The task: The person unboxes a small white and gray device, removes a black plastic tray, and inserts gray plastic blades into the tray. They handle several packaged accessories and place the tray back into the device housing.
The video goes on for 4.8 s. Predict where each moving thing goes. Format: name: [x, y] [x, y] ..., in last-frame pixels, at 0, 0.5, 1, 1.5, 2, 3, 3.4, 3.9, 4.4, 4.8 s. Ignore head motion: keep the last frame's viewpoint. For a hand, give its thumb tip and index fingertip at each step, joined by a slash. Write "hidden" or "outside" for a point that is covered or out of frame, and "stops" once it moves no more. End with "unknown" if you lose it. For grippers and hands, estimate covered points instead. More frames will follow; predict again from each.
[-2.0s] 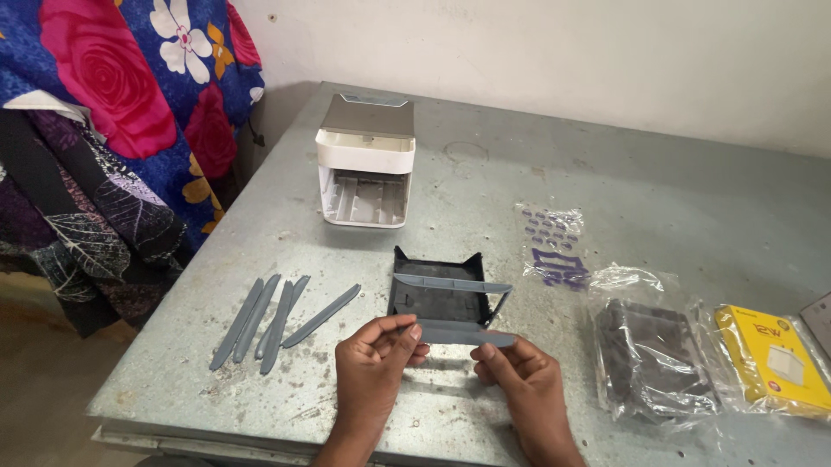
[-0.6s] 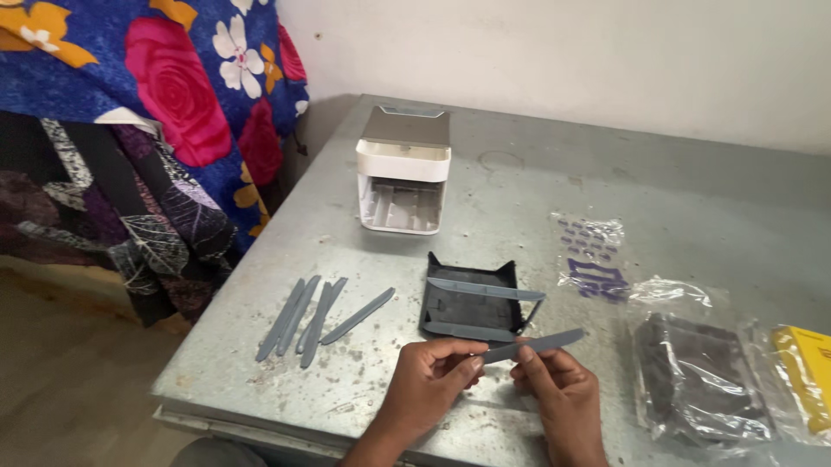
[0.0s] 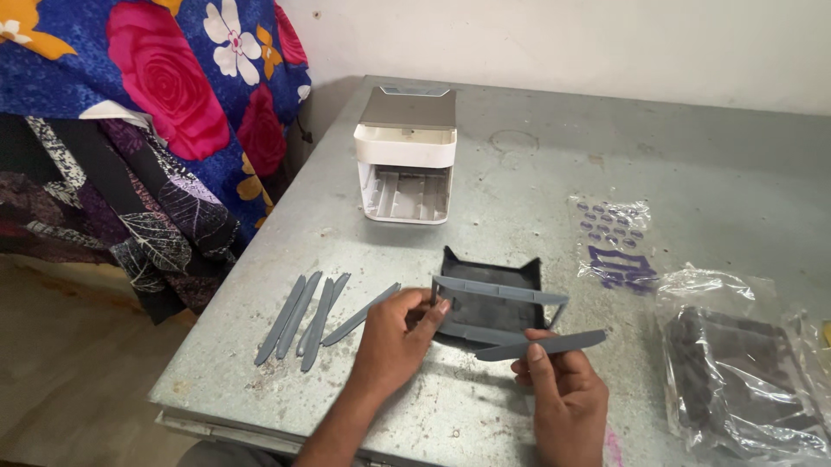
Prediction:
black plastic tray with gray frame: [491, 302] [492, 301] [474, 296] [504, 326] [486, 310] [476, 293] [475, 289] [478, 288] stops
gray plastic blade: [541, 345] [532, 334] [501, 314] [517, 367] [514, 350] [497, 324] [497, 325] [497, 326] [518, 342] [501, 348]
left hand: [447, 307]/[446, 310] [428, 319]/[444, 336] [448, 352]/[446, 345] [443, 347]/[444, 350] [449, 354]/[438, 348] [440, 346]/[439, 348] [437, 340]/[438, 346] [434, 341]/[437, 341] [443, 340]/[441, 343] [436, 337]/[438, 344]
right hand: [536, 349]/[529, 336] [520, 335]/[523, 315] [498, 314]/[494, 297] [508, 367]/[514, 344] [513, 354]/[511, 329] [493, 328]/[494, 306] [491, 332]/[500, 310] [491, 334]/[506, 314] [523, 341]/[519, 317] [492, 354]/[504, 334]

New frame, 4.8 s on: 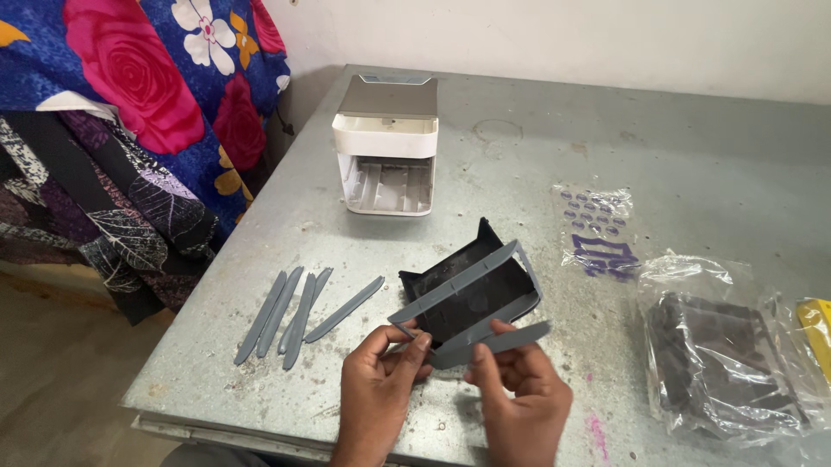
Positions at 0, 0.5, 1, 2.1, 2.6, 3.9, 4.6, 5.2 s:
black plastic tray with gray frame: [467, 291] [469, 289] [468, 289] [470, 306] [462, 307] [459, 309] stops
gray plastic blade: [491, 345] [491, 332] [488, 331] [481, 330] [476, 332] [476, 343] [471, 341] hidden
left hand: [423, 338]/[426, 344] [423, 341]/[424, 350] [427, 345]/[425, 349] [444, 383]/[426, 351] [475, 371]/[484, 324] [477, 374]/[484, 335] [487, 358]/[491, 338] [495, 361]/[504, 329]
right hand: [482, 352]/[493, 330] [480, 337]/[493, 315] [480, 337]/[491, 315] [475, 331]/[474, 352] [483, 341]/[475, 348] [526, 337]/[526, 324] stops

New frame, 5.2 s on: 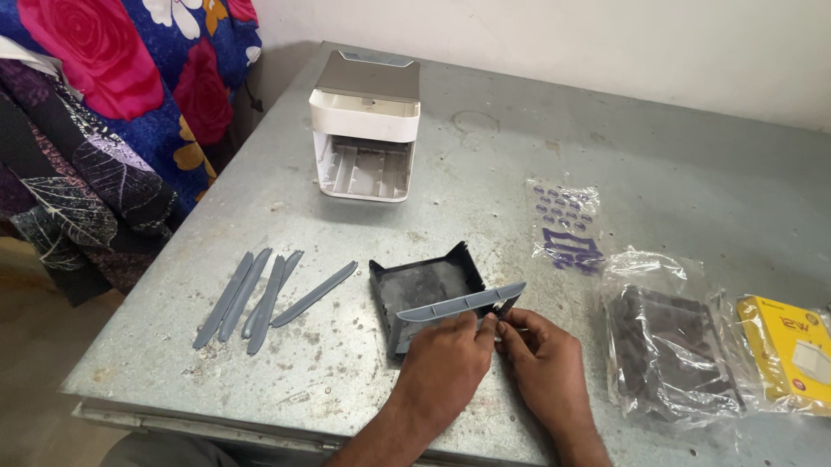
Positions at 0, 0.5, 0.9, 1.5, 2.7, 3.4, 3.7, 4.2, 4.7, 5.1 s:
left hand: [472, 349]/[482, 319] [472, 343]/[478, 316] [474, 345]/[478, 317] [482, 345]/[472, 339] [463, 341]/[459, 323] [452, 349]/[457, 324] [454, 348]/[458, 329] [461, 352]/[466, 340] [462, 345]/[465, 333] [460, 348]/[458, 327]
right hand: [503, 328]/[500, 317] [501, 314]/[495, 299] stops

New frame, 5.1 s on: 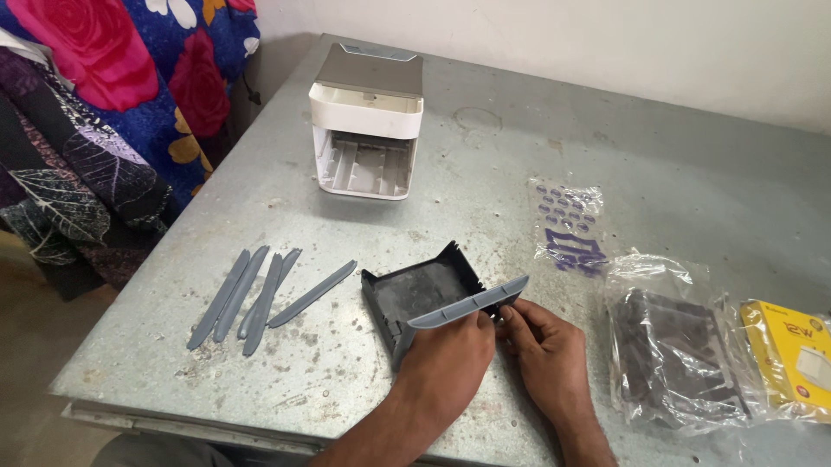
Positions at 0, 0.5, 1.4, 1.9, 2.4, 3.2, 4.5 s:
left hand: [463, 349]/[461, 328] [470, 349]/[469, 337] [486, 342]/[483, 328] [485, 341]/[480, 330] [482, 348]/[480, 330] [482, 344]/[485, 330] [486, 337]/[469, 331]

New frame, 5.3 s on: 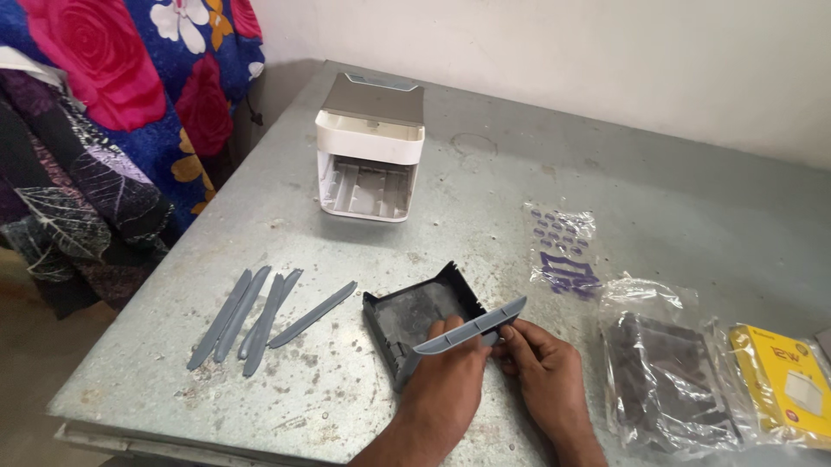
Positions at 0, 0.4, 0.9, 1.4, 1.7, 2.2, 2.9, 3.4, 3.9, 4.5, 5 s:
black plastic tray with gray frame: [430, 320] [428, 320] [427, 321] [427, 321] [431, 322] [438, 329] [441, 338] [449, 339] stops
left hand: [491, 355]/[469, 349] [487, 357]/[469, 348] [485, 360]/[466, 350] [483, 356]/[469, 348] [486, 357]/[470, 345] [376, 373]/[360, 342] [385, 381]/[385, 338] [399, 391]/[402, 351] [403, 387]/[401, 350] stops
right hand: [506, 332]/[495, 326] [506, 332]/[497, 327] [507, 333]/[496, 326] [505, 336]/[496, 327] [504, 336]/[499, 325] [512, 358]/[521, 348] [479, 389]/[480, 357] [476, 379]/[477, 362] [475, 380]/[474, 360] [475, 380]/[473, 371] [477, 379]/[477, 370]

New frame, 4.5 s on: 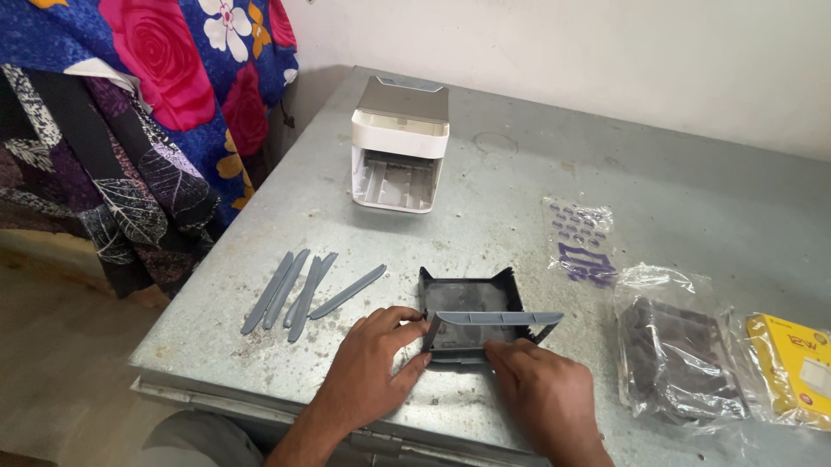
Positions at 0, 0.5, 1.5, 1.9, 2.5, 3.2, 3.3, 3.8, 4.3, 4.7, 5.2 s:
left hand: [425, 362]/[425, 330] [426, 360]/[425, 328] [418, 331]/[401, 335] [434, 369]/[447, 341] [443, 372]/[446, 338] [450, 374]/[440, 343] [450, 375]/[440, 343] [451, 374]/[439, 343] [450, 373]/[440, 347] [429, 369]/[429, 343] [439, 348]/[439, 333]
right hand: [494, 360]/[492, 351] [496, 358]/[496, 350] [513, 358]/[514, 335] [515, 349]/[507, 341] [517, 367]/[520, 333] [513, 370]/[518, 332] [513, 373]/[518, 331] [512, 371]/[517, 330] [512, 372]/[518, 335] stops

